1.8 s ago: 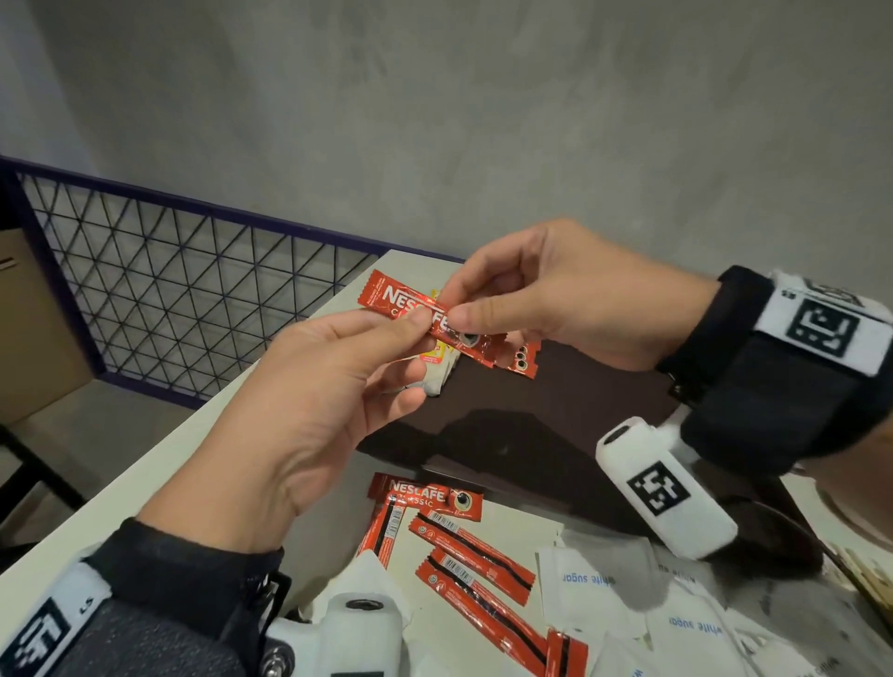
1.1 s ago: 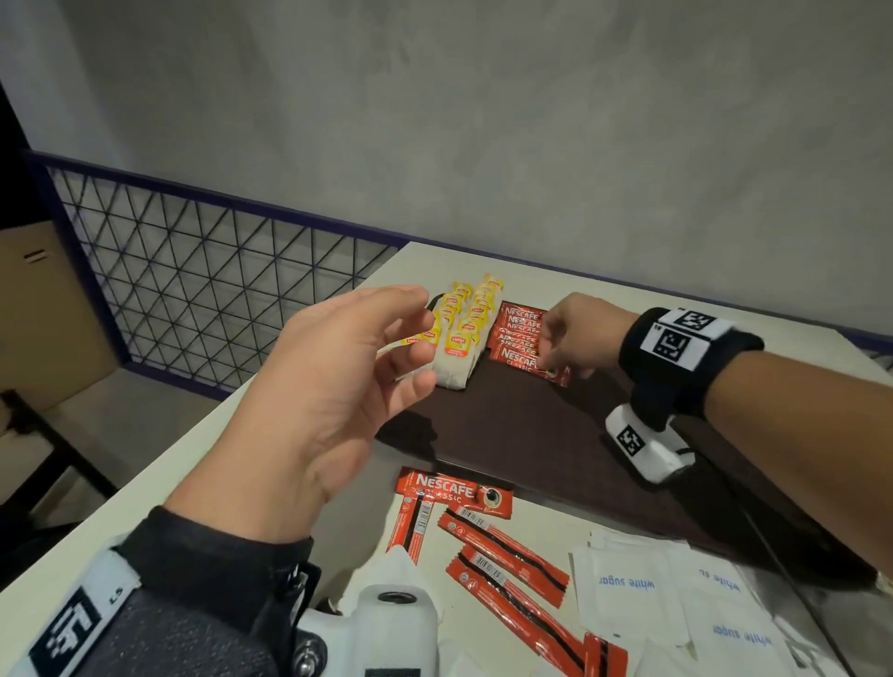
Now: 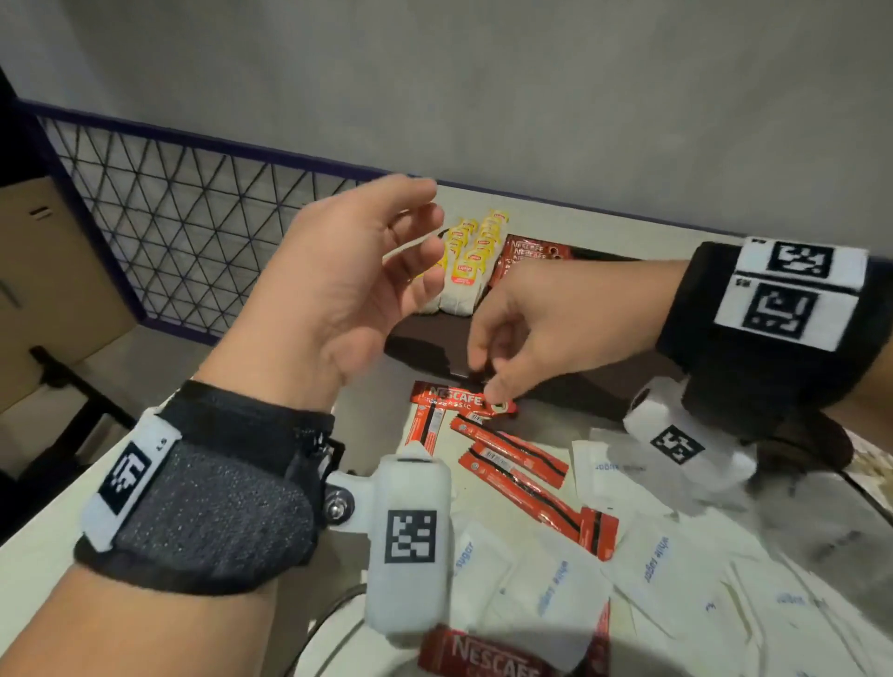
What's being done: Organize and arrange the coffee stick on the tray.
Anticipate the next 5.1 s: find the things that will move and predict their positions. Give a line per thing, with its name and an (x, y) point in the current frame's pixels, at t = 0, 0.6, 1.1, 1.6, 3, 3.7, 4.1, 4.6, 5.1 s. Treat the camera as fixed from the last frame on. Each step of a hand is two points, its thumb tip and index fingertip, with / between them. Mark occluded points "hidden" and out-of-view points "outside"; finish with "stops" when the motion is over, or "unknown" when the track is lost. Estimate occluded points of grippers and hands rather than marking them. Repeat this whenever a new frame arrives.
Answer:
bunch of red Nescafe coffee sticks: (462, 399) (491, 445) (466, 391) (382, 423) (433, 244) (417, 231) (419, 229) (426, 237) (432, 242)
red Nescafe coffee stick: (424, 427) (424, 427) (424, 427) (366, 429) hidden hidden hidden hidden hidden
red Nescafe coffee stick: (511, 448) (511, 448) (469, 396) hidden hidden hidden hidden hidden hidden
red Nescafe coffee stick: (519, 490) (519, 490) (472, 409) hidden hidden hidden hidden hidden hidden
red Nescafe coffee stick: (596, 600) (596, 600) (596, 600) (596, 600) (596, 600) (596, 600) (596, 600) outside outside
red Nescafe coffee stick: (495, 657) (495, 657) (495, 657) (495, 657) (495, 657) outside outside outside outside
left hand: (442, 188)/(432, 200) (465, 207)/(467, 218) (442, 201)/(445, 210) (366, 148)/(385, 168) (471, 221)/(483, 252) (474, 196)/(467, 242) (475, 194)/(470, 238) (482, 197)/(477, 241) (483, 203)/(480, 248)
right hand: (474, 394)/(471, 369) (502, 489)/(501, 438) (457, 403)/(490, 419) (414, 430)/(395, 427) outside/(616, 630) outside outside outside outside

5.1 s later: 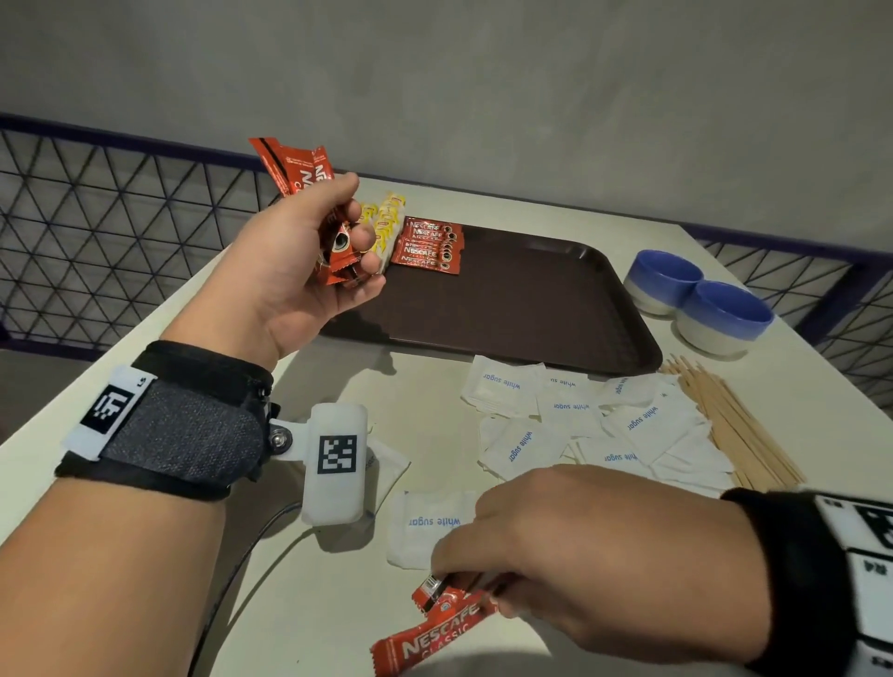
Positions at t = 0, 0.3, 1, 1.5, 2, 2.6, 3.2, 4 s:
bunch of red Nescafe coffee sticks: (318, 207) (320, 212) (323, 213) (320, 206) (317, 208) (306, 207) (294, 180) (324, 185)
red Nescafe coffee stick: (444, 589) (432, 567) (456, 551) (474, 539) (462, 556) (439, 413) (448, 564) (389, 206)
red Nescafe coffee stick: (435, 637) (417, 617) (401, 580) (441, 481) (468, 566) (444, 573) (453, 578) (399, 233)
left hand: (360, 175)/(360, 211) (363, 178)/(362, 210) (366, 182)/(365, 216) (365, 178)/(363, 212) (359, 194)/(365, 209) (375, 181)/(330, 223) (364, 164)/(324, 212) (406, 201)/(375, 224)
right hand: (494, 600)/(436, 577) (453, 560)/(436, 554) (458, 542)/(447, 548) (478, 464)/(476, 468) (504, 545)/(504, 528) (462, 437)/(476, 429) (470, 582)/(466, 542) (399, 224)/(406, 236)

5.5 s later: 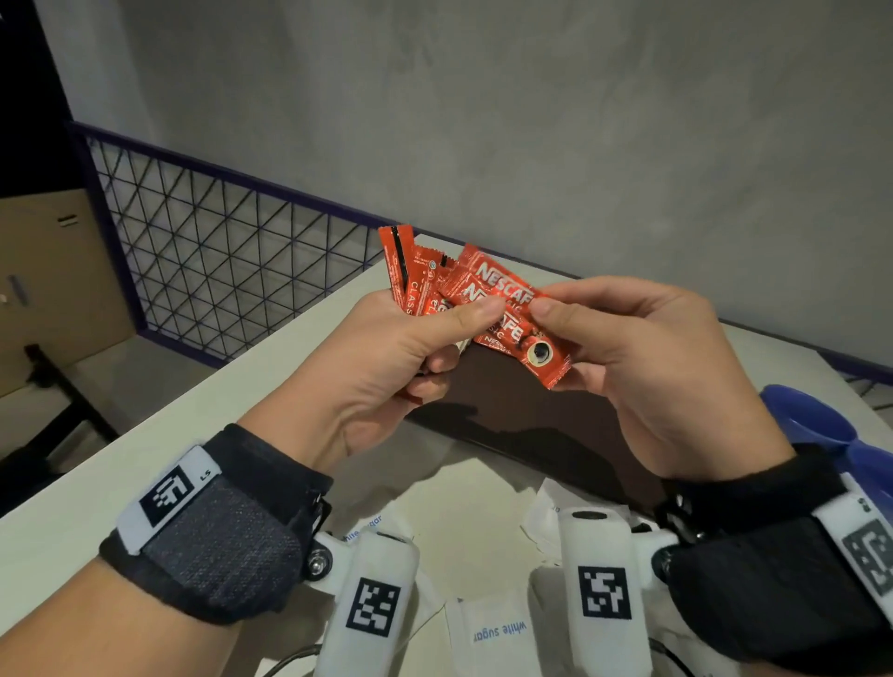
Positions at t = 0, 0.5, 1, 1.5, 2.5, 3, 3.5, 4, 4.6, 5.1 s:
bunch of red Nescafe coffee sticks: (421, 289) (414, 286) (366, 272) (367, 277) (414, 316) (433, 317) (444, 321) (436, 311) (424, 295) (420, 304)
red Nescafe coffee stick: (505, 289) (492, 297) (522, 351) (512, 348) (513, 352) (504, 351) (504, 351) hidden hidden hidden
red Nescafe coffee stick: (511, 328) (488, 300) (522, 356) (511, 354) (514, 359) (503, 357) stops
pair of red Nescafe coffee sticks: hidden hidden hidden hidden hidden (471, 325) (550, 298) (498, 327) (498, 311) (484, 306)
left hand: (502, 311)/(472, 314) (492, 291)/(471, 303) (425, 250)/(418, 273) (424, 254)/(418, 276) (443, 306)/(469, 306) (473, 318)/(482, 322) (484, 320)/(508, 340) (494, 316)/(494, 328) (481, 298)/(474, 319) (487, 304)/(485, 321)
right hand: (537, 305)/(535, 304) (501, 316)/(502, 309) (539, 363)/(547, 354) (518, 363)/(527, 346) (512, 331)/(526, 326) (501, 313)/(502, 323) (554, 282)/(547, 272) (497, 312)/(496, 310) (518, 316)/(512, 290) (490, 331)/(502, 286)

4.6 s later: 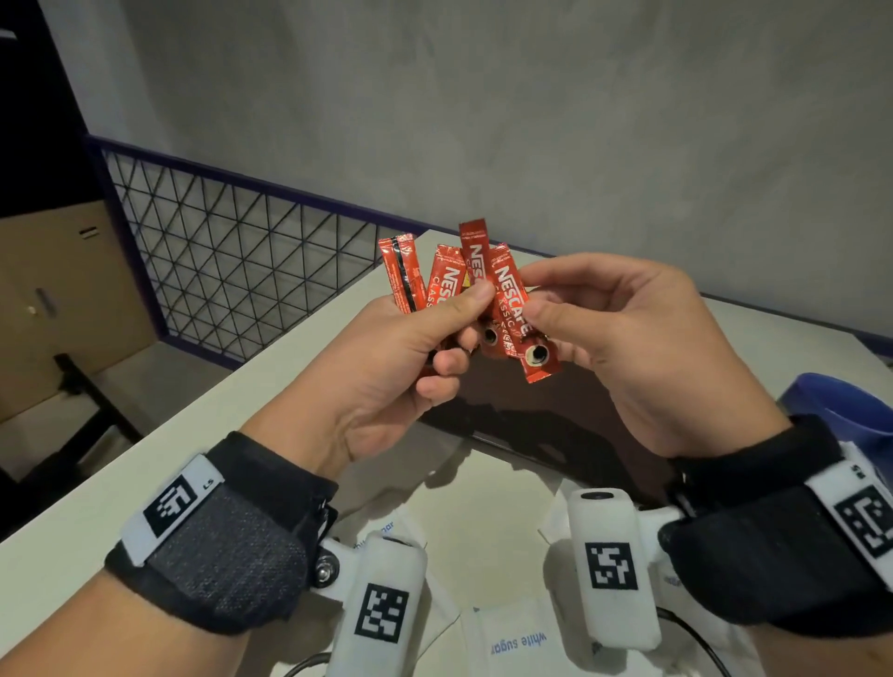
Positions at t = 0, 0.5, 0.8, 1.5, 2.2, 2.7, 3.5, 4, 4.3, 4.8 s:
bunch of red Nescafe coffee sticks: (430, 293) (426, 303) (405, 275) (385, 269) (375, 294) (375, 299) (377, 298) (379, 300) (393, 310) (387, 306)
pair of red Nescafe coffee sticks: (508, 307) (492, 302) (497, 315) (524, 271) (523, 365) (519, 362) (514, 363) stops
left hand: (489, 294)/(483, 316) (497, 300)/(495, 317) (481, 279)/(469, 295) (453, 264)/(418, 280) (411, 266)/(408, 281) (409, 259)/(405, 279) (406, 257)/(405, 278) (409, 260)/(410, 280) (411, 265)/(432, 280) (394, 264)/(430, 279)
right hand: (529, 311)/(522, 284) (500, 328)/(511, 280) (511, 339)/(508, 288) (543, 288)/(541, 280) (533, 369)/(533, 360) (522, 360)/(527, 354) (520, 368)/(524, 362) (518, 363)/(521, 352) (514, 359)/(517, 347) (572, 379)/(565, 363)

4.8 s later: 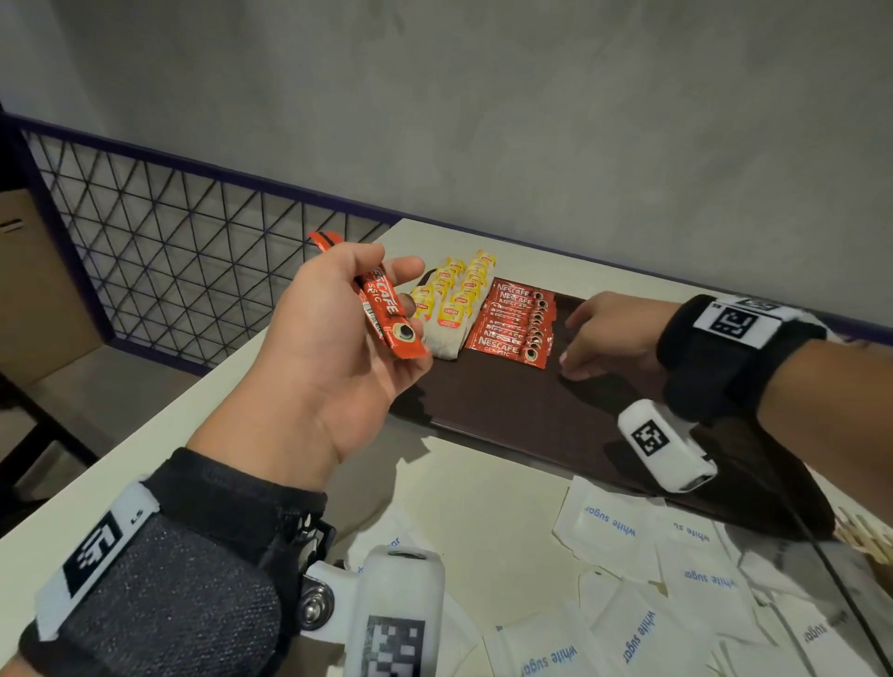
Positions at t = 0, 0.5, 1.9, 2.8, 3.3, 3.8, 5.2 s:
bunch of red Nescafe coffee sticks: (381, 300) (376, 302) (368, 307) (364, 309) (365, 308) (364, 306) (425, 284)
left hand: (387, 252)/(429, 268) (384, 256)/(423, 266) (379, 264)/(413, 273) (375, 266)/(404, 270) (376, 263)/(411, 270) (374, 259)/(408, 264) (426, 232)/(479, 237)
right hand: (568, 370)/(560, 354) (588, 361)/(569, 364) (537, 333)/(570, 316) (566, 354)/(561, 312) (587, 364)/(577, 327) (589, 385)/(565, 330) (444, 279)/(434, 311)

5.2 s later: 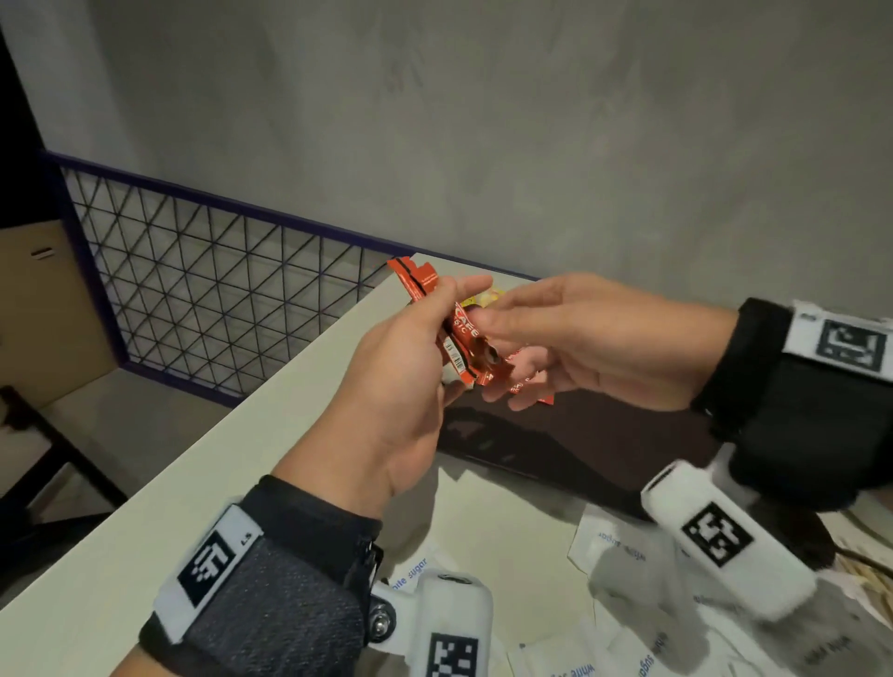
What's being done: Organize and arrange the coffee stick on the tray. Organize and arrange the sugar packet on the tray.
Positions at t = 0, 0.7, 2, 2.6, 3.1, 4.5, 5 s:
bunch of red Nescafe coffee sticks: (453, 325) (522, 284) (550, 334) (542, 348) (531, 347) (537, 428) (552, 445)
left hand: (456, 281)/(501, 285) (486, 266)/(527, 328) (530, 335)/(507, 309) (526, 329)/(517, 317) (482, 298)/(461, 293) (506, 262)/(498, 274) outside/(391, 557)
right hand: (472, 322)/(459, 349) (557, 291)/(540, 288) (602, 321)/(571, 329) (578, 332)/(562, 352) (536, 359)/(539, 350) (572, 439)/(592, 442) outside/(717, 632)

